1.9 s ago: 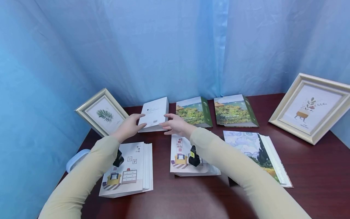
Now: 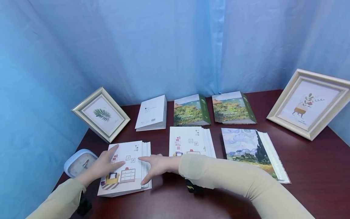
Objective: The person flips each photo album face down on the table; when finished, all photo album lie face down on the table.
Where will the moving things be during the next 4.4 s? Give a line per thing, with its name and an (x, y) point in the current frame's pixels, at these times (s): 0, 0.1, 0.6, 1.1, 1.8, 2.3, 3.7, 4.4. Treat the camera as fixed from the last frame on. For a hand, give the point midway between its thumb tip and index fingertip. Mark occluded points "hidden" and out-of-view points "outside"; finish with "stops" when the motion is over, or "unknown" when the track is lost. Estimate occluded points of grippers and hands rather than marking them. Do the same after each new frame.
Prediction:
cream photo album with living room illustration: (125, 168) (125, 168) (129, 163) (132, 157) (137, 151) (143, 150) (149, 149) (155, 149)
left hand: (126, 153) (126, 153) (129, 146) (133, 138) (137, 125) (143, 126) (150, 137) (153, 145)
right hand: (143, 170) (143, 171) (143, 170) (145, 160) (146, 143) (151, 135) (160, 137) (165, 138)

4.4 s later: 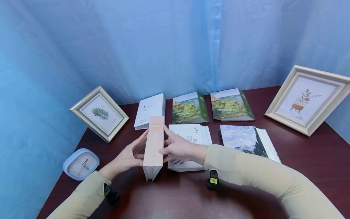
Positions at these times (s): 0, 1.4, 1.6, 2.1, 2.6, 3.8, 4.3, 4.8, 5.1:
cream photo album with living room illustration: (154, 147) (144, 145) (142, 146) (141, 147) (141, 148) stops
left hand: (152, 144) (149, 146) (150, 148) (153, 151) (154, 147) (173, 138) (177, 140) (180, 141) (181, 142)
right hand: (164, 136) (160, 139) (161, 140) (161, 141) (165, 137) (199, 139) (205, 144) (204, 147) (202, 150)

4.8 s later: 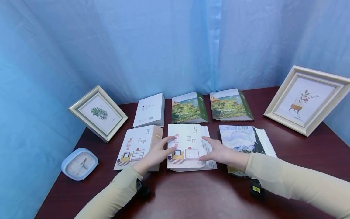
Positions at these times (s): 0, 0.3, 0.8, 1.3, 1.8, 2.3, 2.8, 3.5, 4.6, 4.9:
cream photo album with living room illustration: (189, 147) (189, 147) (189, 147) (187, 144) (182, 142) (178, 141) (175, 139) (177, 136) (192, 133) (190, 132)
left hand: (179, 141) (180, 142) (179, 143) (176, 141) (172, 136) (169, 132) (166, 129) (174, 129) (185, 134) (183, 137)
right hand: (203, 147) (202, 150) (200, 151) (195, 149) (191, 147) (187, 144) (183, 142) (188, 129) (199, 123) (205, 122)

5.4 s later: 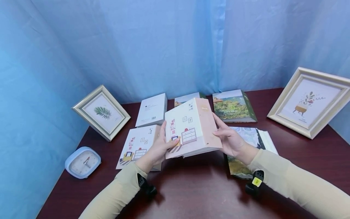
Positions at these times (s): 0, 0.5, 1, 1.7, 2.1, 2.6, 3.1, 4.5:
cream photo album with living room illustration: (191, 128) (191, 137) (191, 145) stops
left hand: (174, 128) (178, 133) (181, 141) (184, 144) (183, 136) (192, 130) (204, 128) (234, 139)
right hand: (213, 121) (212, 132) (211, 144) (213, 142) (217, 140) (231, 139) (254, 141) (262, 146)

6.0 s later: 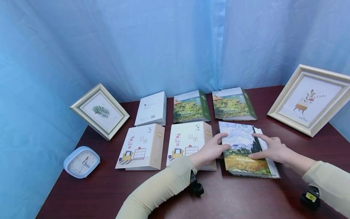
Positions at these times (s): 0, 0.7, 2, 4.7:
photo album with wheat field and cypress painting: (247, 149) (238, 145) (222, 137) (248, 146)
left hand: (232, 139) (226, 133) (217, 122) (246, 161)
right hand: (253, 144) (244, 141) (230, 134) unknown

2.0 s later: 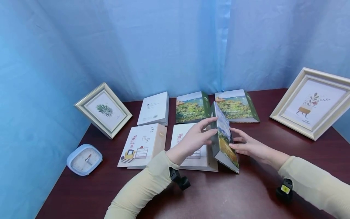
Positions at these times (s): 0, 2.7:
photo album with wheat field and cypress painting: (224, 137) (250, 148)
left hand: (220, 122) (248, 163)

